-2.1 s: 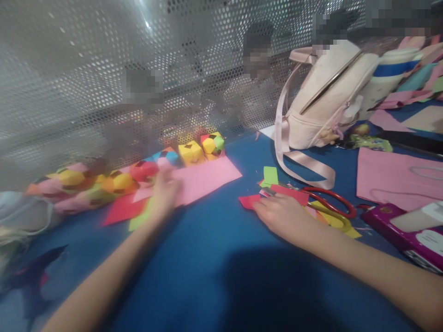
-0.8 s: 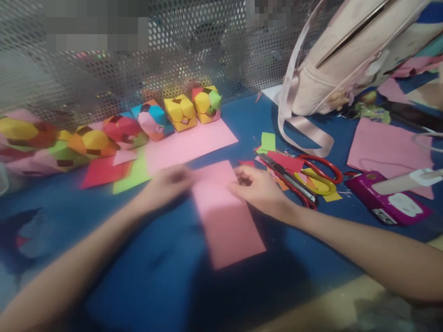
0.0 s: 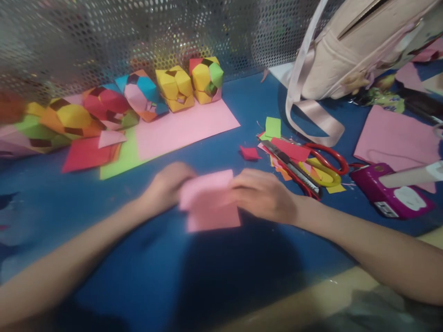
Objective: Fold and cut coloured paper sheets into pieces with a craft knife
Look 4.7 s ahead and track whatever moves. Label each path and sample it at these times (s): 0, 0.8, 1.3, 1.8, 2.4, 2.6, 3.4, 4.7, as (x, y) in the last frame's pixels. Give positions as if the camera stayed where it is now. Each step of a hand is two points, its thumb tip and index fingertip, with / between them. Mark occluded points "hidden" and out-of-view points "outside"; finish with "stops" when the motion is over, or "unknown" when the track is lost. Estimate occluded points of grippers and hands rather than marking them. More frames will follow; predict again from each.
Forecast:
left hand: (194, 182)/(197, 182) (191, 184)/(193, 186) (192, 186)/(194, 188) (191, 186)/(193, 186) (189, 183)/(195, 183) (185, 195)/(192, 190) (246, 273)/(229, 231) (244, 282)/(235, 237)
right hand: (234, 193)/(230, 201) (234, 220)/(237, 224) (236, 222)/(239, 226) (238, 220)/(240, 226) (242, 219)/(237, 227) (241, 220)/(235, 227) (244, 227)/(243, 231) (198, 250)/(184, 212)

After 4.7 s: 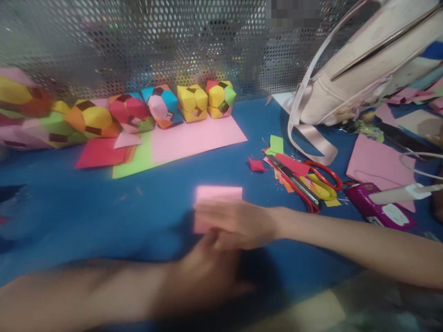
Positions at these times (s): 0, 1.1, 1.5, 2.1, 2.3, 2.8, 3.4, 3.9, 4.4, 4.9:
pink paper sheet: (217, 201) (213, 217) (213, 217) (220, 209) (220, 209) (209, 210) (214, 209) (221, 205) (222, 203) (222, 200)
left hand: (252, 289)/(243, 243) (250, 290)/(240, 239) (250, 289)/(240, 241) (252, 287)/(239, 245) (252, 286)/(241, 242) (249, 281)/(239, 245) (249, 278)/(243, 243) (246, 262)/(240, 239) (242, 251)/(241, 243) (223, 215)/(229, 210)
right hand: (212, 251)/(195, 215) (200, 215)/(188, 193) (194, 213)/(185, 187) (216, 189)/(213, 167) (225, 188)/(216, 175) (212, 227)/(202, 195) (229, 226)/(218, 199) (256, 204)/(241, 210) (245, 220)/(227, 221) (231, 209)/(225, 207)

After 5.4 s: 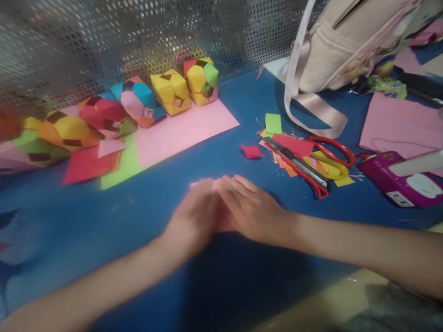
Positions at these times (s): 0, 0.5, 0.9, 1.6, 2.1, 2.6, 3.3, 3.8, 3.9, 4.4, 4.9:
pink paper sheet: (218, 207) (216, 209) (219, 205) (216, 210) (220, 225) (213, 169) (215, 179) (216, 183) (217, 183) (219, 183) (220, 181)
red craft knife: (297, 165) (297, 165) (297, 165) (297, 165) (297, 165) (297, 165) (297, 165) (297, 165) (297, 165) (292, 157) (292, 157)
left hand: (214, 211)/(221, 192) (213, 211)/(222, 192) (210, 213)/(208, 184) (198, 187)/(197, 190) (207, 199)/(215, 192) (194, 202)/(199, 202) (220, 221)/(226, 218) (225, 234)/(215, 234) (222, 232)/(213, 230) (213, 194)/(205, 170) (212, 195)/(212, 177)
right hand: (225, 211)/(217, 187) (221, 217)/(213, 188) (223, 218)/(227, 183) (234, 191)/(222, 178) (237, 197)/(231, 195) (248, 179)/(241, 189) (234, 216)/(228, 213) (252, 202)/(250, 212) (254, 199)/(256, 210) (293, 166)/(298, 155) (294, 163)/(302, 158)

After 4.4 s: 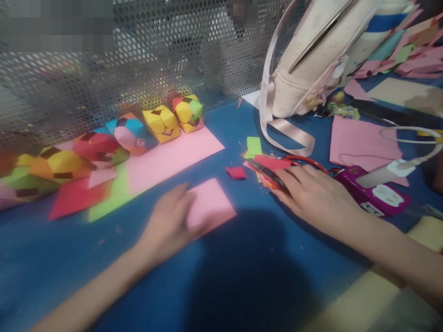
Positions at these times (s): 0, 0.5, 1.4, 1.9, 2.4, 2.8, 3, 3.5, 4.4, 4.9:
red craft knife: (273, 177) (274, 177) (256, 196) (261, 208) (261, 212) (263, 214) (264, 217) (264, 221) (257, 229) (251, 231)
left hand: (203, 218)/(195, 194) (202, 219)/(201, 201) (194, 225)/(204, 217) (194, 218)/(210, 207) (200, 224)/(212, 212) (200, 223)/(211, 211) (199, 223)/(210, 211) (203, 224)/(211, 210) (201, 221)/(209, 209) (196, 218)/(209, 209)
right hand: (275, 186)/(279, 174) (276, 182)/(283, 177) (275, 205)/(264, 194) (278, 214)/(263, 206) (283, 219)/(266, 211) (284, 221)/(268, 212) (285, 225)/(268, 216) (287, 231)/(270, 221) (282, 241)/(265, 230) (275, 242)/(258, 234)

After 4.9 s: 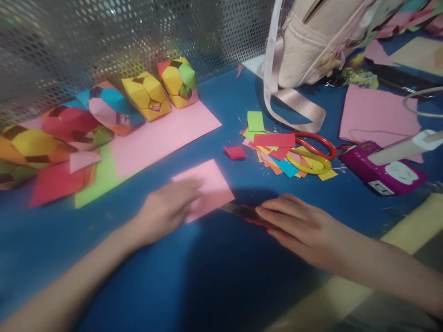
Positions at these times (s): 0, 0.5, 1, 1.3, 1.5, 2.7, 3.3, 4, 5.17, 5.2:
pink paper sheet: (207, 189) (207, 189) (208, 189) (207, 189) (209, 189) (207, 189) (205, 190) (207, 191) (213, 203) (213, 203)
red craft knife: (250, 215) (246, 218) (244, 220) (239, 221) (240, 222) (222, 229) (250, 200) (302, 157) stops
left hand: (191, 203)/(204, 193) (192, 203)/(203, 193) (191, 202)/(204, 193) (190, 202)/(204, 191) (189, 203)/(205, 193) (188, 203)/(204, 194) (190, 202)/(202, 195) (200, 209)/(199, 185) (169, 185)/(171, 177) (166, 184)/(170, 177)
right hand: (276, 225)/(257, 217) (271, 231)/(254, 225) (266, 232)/(250, 229) (264, 232)/(247, 227) (262, 234)/(245, 231) (245, 240)/(234, 241) (271, 210)/(252, 201) (236, 184)/(228, 180) (225, 184)/(217, 172) (226, 185)/(218, 172)

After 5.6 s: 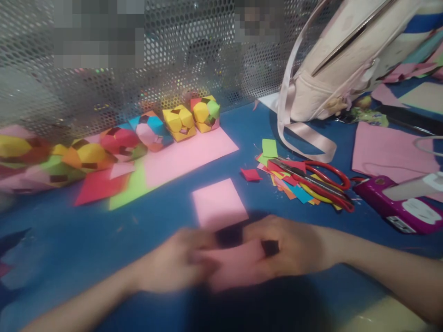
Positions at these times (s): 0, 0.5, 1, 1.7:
pink paper sheet: (234, 265) (238, 239) (224, 209) (218, 197)
left hand: (213, 263)/(213, 270) (206, 220)/(213, 220) (209, 206)/(211, 190) (203, 206)/(197, 182)
right hand: (254, 278)/(259, 268) (243, 226)/(246, 226) (235, 202)/(229, 176) (240, 195)/(234, 197)

